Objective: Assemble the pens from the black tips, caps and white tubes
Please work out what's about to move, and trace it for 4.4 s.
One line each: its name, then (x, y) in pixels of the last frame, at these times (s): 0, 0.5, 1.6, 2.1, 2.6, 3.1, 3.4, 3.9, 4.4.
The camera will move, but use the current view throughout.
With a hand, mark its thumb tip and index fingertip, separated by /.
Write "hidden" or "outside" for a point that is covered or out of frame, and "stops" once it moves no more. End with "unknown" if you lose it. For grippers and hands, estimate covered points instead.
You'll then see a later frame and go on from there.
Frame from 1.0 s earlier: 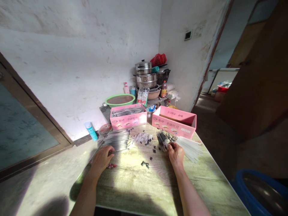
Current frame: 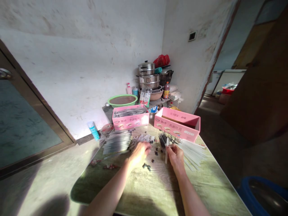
white pen tube: (174, 150) (164, 151) (176, 148) (176, 148) (174, 147) (173, 146) (182, 144) stops
thin black pen refill: hidden hidden hidden hidden hidden (151, 143) (158, 146) (162, 149) (161, 148)
left hand: (150, 150)/(152, 151) (157, 148)/(158, 148) (169, 150)/(172, 144) (162, 155)/(165, 149) (159, 154)/(156, 153) (150, 144)/(148, 148) (152, 150)/(151, 153) stops

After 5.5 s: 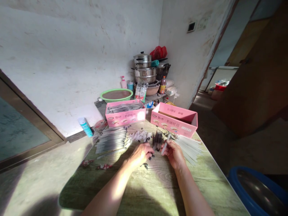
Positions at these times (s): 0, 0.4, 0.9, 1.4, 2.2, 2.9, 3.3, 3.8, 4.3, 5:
small pen tip: (152, 154) (154, 149) (155, 144) (154, 147) (154, 147) (153, 147) (153, 146) (150, 142) (151, 143) (154, 148)
left hand: (151, 154)/(155, 156) (153, 152)/(154, 151) (156, 149)/(156, 147) (156, 147)/(153, 147) (157, 146)/(153, 147) (155, 143)/(153, 150) (155, 144)/(152, 148) (152, 140)/(151, 149) (153, 141)/(152, 149) (158, 150)/(153, 149)

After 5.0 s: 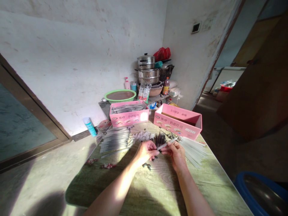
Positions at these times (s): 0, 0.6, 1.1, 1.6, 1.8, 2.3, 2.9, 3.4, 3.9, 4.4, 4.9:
white pen tube: (166, 144) (168, 145) (167, 146) (165, 150) (165, 149) (162, 151) (159, 156) (158, 155) (159, 156) (157, 155) (113, 137)
small pen tip: (157, 149) (160, 151) (160, 155) (161, 160) (161, 160) (164, 166) (167, 169) (167, 170) (168, 170) (166, 165) hidden
small pen end cap: hidden hidden hidden hidden hidden (141, 140) (146, 139) (148, 141) (150, 143) (149, 147) hidden
left hand: (161, 151)/(156, 150) (138, 140)/(142, 139) (143, 144)/(145, 141) (143, 146)/(147, 141) (143, 145)/(145, 142) (141, 144)/(144, 143) (148, 139)/(148, 138) (150, 139)/(148, 139) (153, 142)/(151, 141) (152, 144)/(150, 143) (109, 134)/(108, 134)
right hand: (167, 142)/(169, 146) (169, 142)/(171, 147) (167, 143)/(169, 148) (165, 143)/(167, 150) (165, 144)/(166, 150) (161, 146)/(162, 151) (156, 152)/(157, 156) (155, 153)/(157, 157) (156, 153)/(158, 158) (156, 150)/(157, 156) (159, 147)/(159, 153)

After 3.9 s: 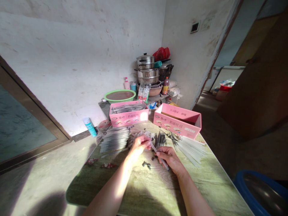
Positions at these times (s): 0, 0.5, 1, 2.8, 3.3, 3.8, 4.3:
white pen tube: (159, 155) (157, 154) (113, 137) hidden hidden hidden hidden
white pen tube: hidden hidden hidden (173, 155) (168, 148) (167, 148) (180, 142)
left hand: (153, 142)/(151, 141) (152, 144)/(150, 142) (109, 134)/(108, 134) (146, 145)/(149, 141) (152, 146)/(153, 146) (151, 148)/(152, 150) (146, 146)/(144, 147)
right hand: (156, 153)/(158, 157) (156, 150)/(157, 156) (159, 146)/(159, 152) (170, 142)/(172, 149) (169, 140)/(170, 145) (168, 142)/(170, 146) (182, 141)/(185, 144)

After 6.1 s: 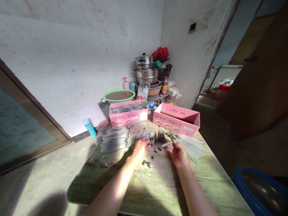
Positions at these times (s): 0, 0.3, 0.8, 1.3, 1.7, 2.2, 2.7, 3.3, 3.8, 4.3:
small pen tip: (150, 145) (155, 145) (155, 146) (155, 146) (155, 146) (154, 143) (154, 145) (142, 136) (146, 137) (146, 142)
left hand: (151, 146)/(152, 147) (157, 147)/(155, 145) (158, 148)/(155, 146) (158, 147)/(154, 146) (158, 145)/(154, 145) (157, 142)/(155, 149) (157, 143)/(155, 150) (145, 137)/(143, 133) (147, 138)/(144, 134) (149, 144)/(147, 140)

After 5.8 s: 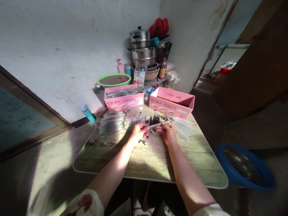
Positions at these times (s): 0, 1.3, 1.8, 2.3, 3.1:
white pen tube: (159, 124) (159, 124) (159, 124) (157, 125) (113, 124)
left hand: (152, 127)/(149, 129) (151, 125)/(148, 131) (151, 125)/(148, 130) (152, 127)/(149, 132) (106, 126)/(108, 125)

